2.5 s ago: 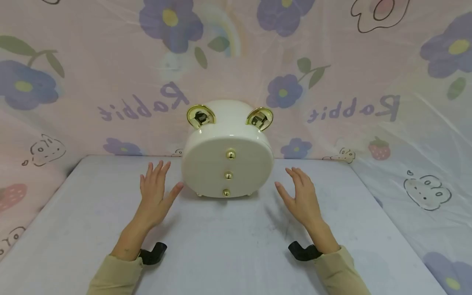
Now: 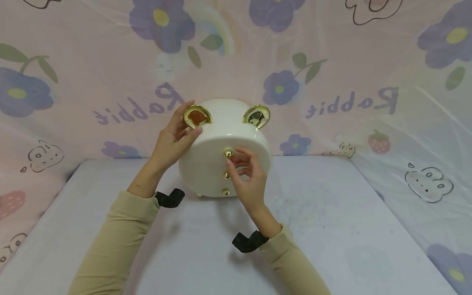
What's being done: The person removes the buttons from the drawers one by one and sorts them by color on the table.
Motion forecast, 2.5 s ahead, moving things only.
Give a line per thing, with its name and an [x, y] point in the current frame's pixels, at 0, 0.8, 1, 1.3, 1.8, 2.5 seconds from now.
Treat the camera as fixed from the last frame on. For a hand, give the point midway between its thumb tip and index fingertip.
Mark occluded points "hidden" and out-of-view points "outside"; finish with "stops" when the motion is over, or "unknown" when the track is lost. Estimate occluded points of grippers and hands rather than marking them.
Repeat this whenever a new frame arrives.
cream drawer with gold knob: [226, 151] [225, 152] [226, 154] [227, 160] [228, 168] [230, 170]
right hand: [234, 157] [228, 156] [229, 160] [231, 170] [232, 181] [244, 181]

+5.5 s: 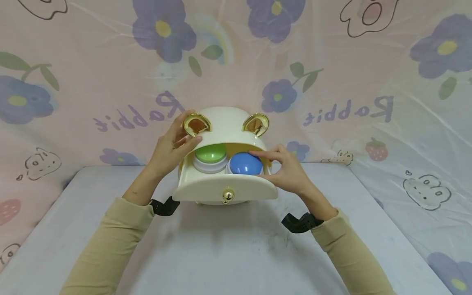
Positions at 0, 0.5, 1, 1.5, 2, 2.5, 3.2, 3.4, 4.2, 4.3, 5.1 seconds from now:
blue button with white base: [245, 166] [248, 162] [264, 154] [283, 150] [288, 151] [288, 153] [294, 168] [295, 170] [290, 174] stops
right hand: [255, 167] [258, 160] [277, 150] [295, 145] [299, 148] [297, 152] [301, 164] [301, 166] [296, 172] [296, 172] [291, 168]

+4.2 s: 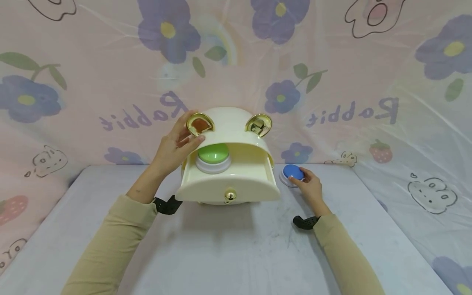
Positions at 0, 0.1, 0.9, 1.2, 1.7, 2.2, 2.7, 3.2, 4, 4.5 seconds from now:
right hand: [299, 173] [299, 173] [293, 168] [288, 167] [284, 167] [282, 166] [277, 161] [264, 157] [234, 162] [220, 158]

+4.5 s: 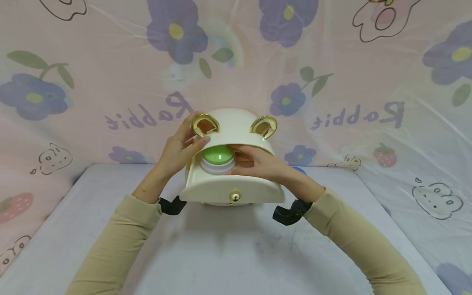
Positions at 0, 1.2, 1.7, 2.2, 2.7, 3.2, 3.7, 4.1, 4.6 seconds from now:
green button with white base: [218, 158] [222, 167] [227, 166] [238, 161] [250, 160] [265, 160] [282, 162] [295, 168] [305, 174]
right hand: [226, 159] [222, 165] [232, 167] [242, 160] [255, 158] [271, 155] [289, 157] [302, 163] [312, 169]

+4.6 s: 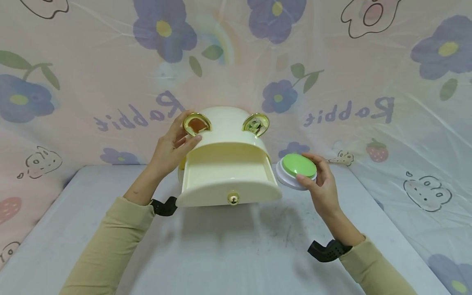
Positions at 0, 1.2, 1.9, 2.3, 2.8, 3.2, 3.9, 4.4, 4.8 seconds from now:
green button with white base: [297, 170] [299, 182] [298, 191] [296, 194] [297, 196] stops
right hand: [304, 166] [305, 180] [303, 186] [301, 189] [303, 194] [304, 197] [303, 182] [303, 182] [297, 184]

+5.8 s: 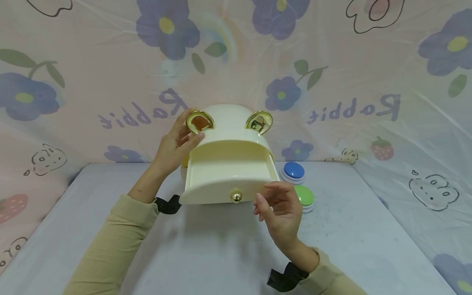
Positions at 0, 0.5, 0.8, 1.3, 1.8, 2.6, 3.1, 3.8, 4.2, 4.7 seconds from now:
cream drawer with gold knob: [232, 178] [232, 178] [232, 178] [231, 176] [230, 169] [228, 157] stops
right hand: [263, 192] [245, 198] [237, 202] [235, 199] [233, 186] [231, 164] [232, 166] [230, 181] stops

